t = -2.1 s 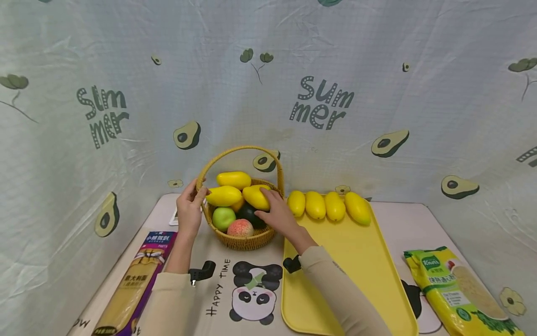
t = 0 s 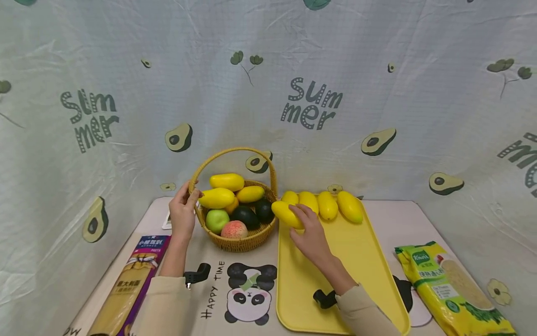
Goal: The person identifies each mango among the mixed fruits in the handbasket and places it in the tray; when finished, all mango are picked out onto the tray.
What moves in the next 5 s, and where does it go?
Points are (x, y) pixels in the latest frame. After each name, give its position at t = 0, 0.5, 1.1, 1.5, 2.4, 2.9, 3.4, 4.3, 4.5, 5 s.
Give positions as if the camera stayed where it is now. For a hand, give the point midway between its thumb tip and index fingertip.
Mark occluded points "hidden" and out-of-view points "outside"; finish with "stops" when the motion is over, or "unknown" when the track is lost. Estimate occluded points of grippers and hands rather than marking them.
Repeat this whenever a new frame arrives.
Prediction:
yellow mango: (287, 215) (297, 232) (292, 235) stops
right hand: (287, 217) (296, 232) (287, 237) (283, 237) (279, 227) (259, 217) (241, 209) (219, 194) stops

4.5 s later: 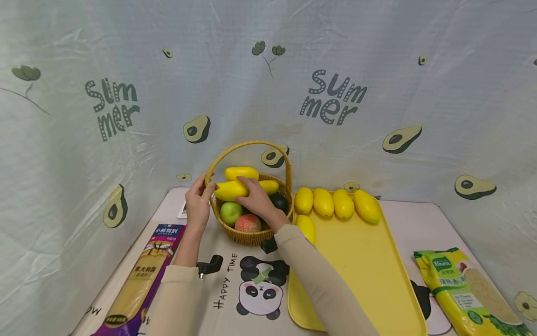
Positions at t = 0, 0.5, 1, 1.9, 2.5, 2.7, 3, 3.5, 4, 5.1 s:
yellow mango: (232, 190) (231, 191) (235, 197) (256, 206) (274, 208) (281, 209) (293, 211) (313, 220) (328, 226) (330, 236)
right hand: (232, 188) (232, 189) (237, 195) (255, 203) (272, 207) (278, 209) (290, 211) (309, 219) (325, 225) (328, 236)

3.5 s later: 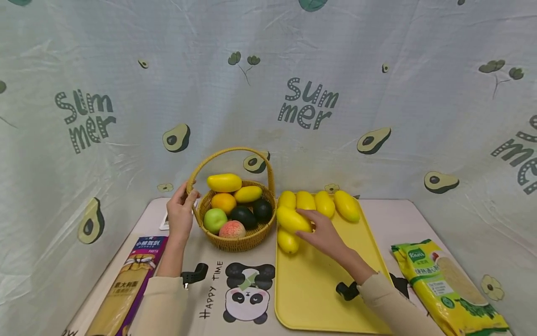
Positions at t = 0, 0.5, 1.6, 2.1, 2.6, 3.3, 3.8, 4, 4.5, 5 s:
yellow mango: (294, 221) (309, 226) (312, 235) stops
right hand: (292, 221) (307, 225) (311, 236) (305, 227) (285, 217) (260, 201) (252, 196) (250, 195) (247, 191) (243, 195)

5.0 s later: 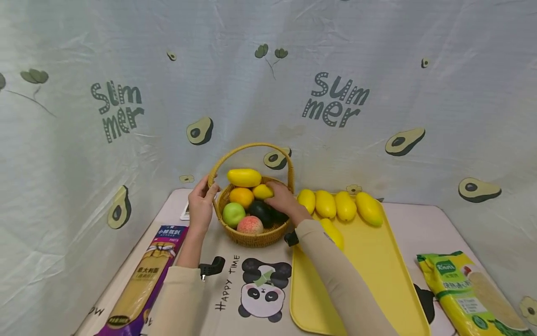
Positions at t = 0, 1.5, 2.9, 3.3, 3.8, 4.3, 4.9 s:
yellow mango: (263, 191) (274, 195) (333, 215) (353, 227) (359, 238) (352, 239) (352, 239)
right hand: (262, 191) (273, 195) (331, 217) (351, 227) (356, 239) (349, 243) (350, 240)

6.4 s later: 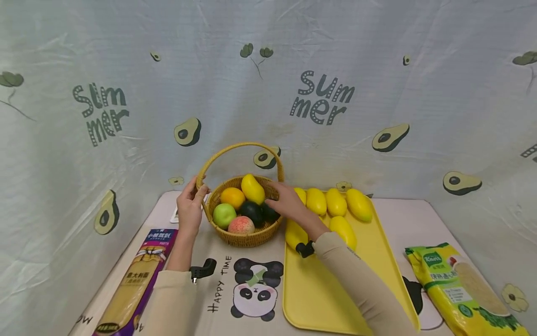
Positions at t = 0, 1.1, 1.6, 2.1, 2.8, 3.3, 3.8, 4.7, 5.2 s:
yellow mango: (253, 189) (251, 189) (250, 187) (254, 183) (258, 185) (268, 188) (283, 192) (324, 203) hidden
right hand: (262, 192) (251, 187) (248, 191) (252, 185) (257, 186) (266, 189) (282, 193) (322, 205) unknown

